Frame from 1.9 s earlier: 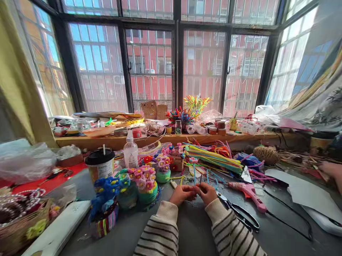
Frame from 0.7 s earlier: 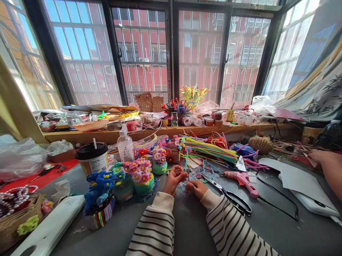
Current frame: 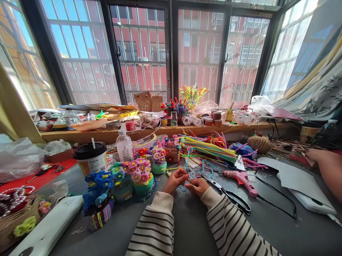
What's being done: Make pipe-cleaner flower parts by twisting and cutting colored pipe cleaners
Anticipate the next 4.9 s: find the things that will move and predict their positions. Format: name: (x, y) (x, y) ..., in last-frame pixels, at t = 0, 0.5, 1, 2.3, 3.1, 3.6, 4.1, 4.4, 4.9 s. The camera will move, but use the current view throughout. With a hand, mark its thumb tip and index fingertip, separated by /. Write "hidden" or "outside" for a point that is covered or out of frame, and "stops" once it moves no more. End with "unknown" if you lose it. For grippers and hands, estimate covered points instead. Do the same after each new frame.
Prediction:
left hand: (188, 176)/(185, 174) (188, 176)/(183, 178) (186, 175)/(183, 177) (188, 176)/(185, 177) (188, 175)/(185, 179) (189, 176)/(186, 179) stops

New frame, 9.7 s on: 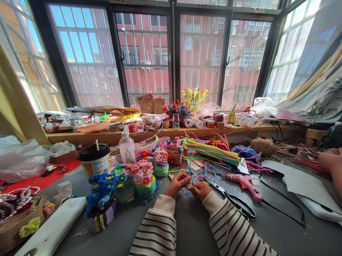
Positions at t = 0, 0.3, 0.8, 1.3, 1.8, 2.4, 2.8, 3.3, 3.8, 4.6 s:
light blue pipe cleaner with pink flower: (190, 166) (192, 169) (191, 170) (190, 167) (190, 169) (188, 167) (184, 163) (183, 163) (178, 164) (188, 182)
thin dark rod: (192, 180) (192, 179) (191, 181) (190, 180) (191, 180) (191, 180) (195, 172) (195, 174) stops
left hand: (190, 178)/(188, 181) (190, 179)/(187, 182) (188, 177)/(187, 179) (189, 178)/(188, 180) (189, 178)/(188, 181) (189, 177)/(189, 180) (188, 174)/(188, 176) (187, 175)/(186, 175) (181, 171)/(181, 171) (189, 177)/(191, 180)
right hand: (187, 186)/(195, 197) (188, 186)/(193, 200) (186, 187)/(193, 199) (186, 187)/(192, 199) (185, 187)/(194, 198) (186, 186)/(190, 203) (188, 182)/(189, 188) (186, 184)/(187, 189) (187, 183)/(187, 189) (196, 173)/(192, 176)

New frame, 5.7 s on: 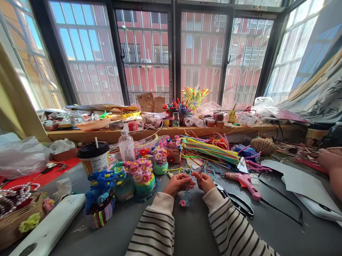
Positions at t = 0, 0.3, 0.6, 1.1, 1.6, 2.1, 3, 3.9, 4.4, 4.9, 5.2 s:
right hand: (194, 172)/(192, 176) (193, 176)/(190, 190) (192, 180)/(188, 191) (190, 180)/(192, 192) (194, 179)/(190, 192) (189, 180)/(193, 192) (193, 176)/(195, 191) (192, 177)/(195, 191) unknown

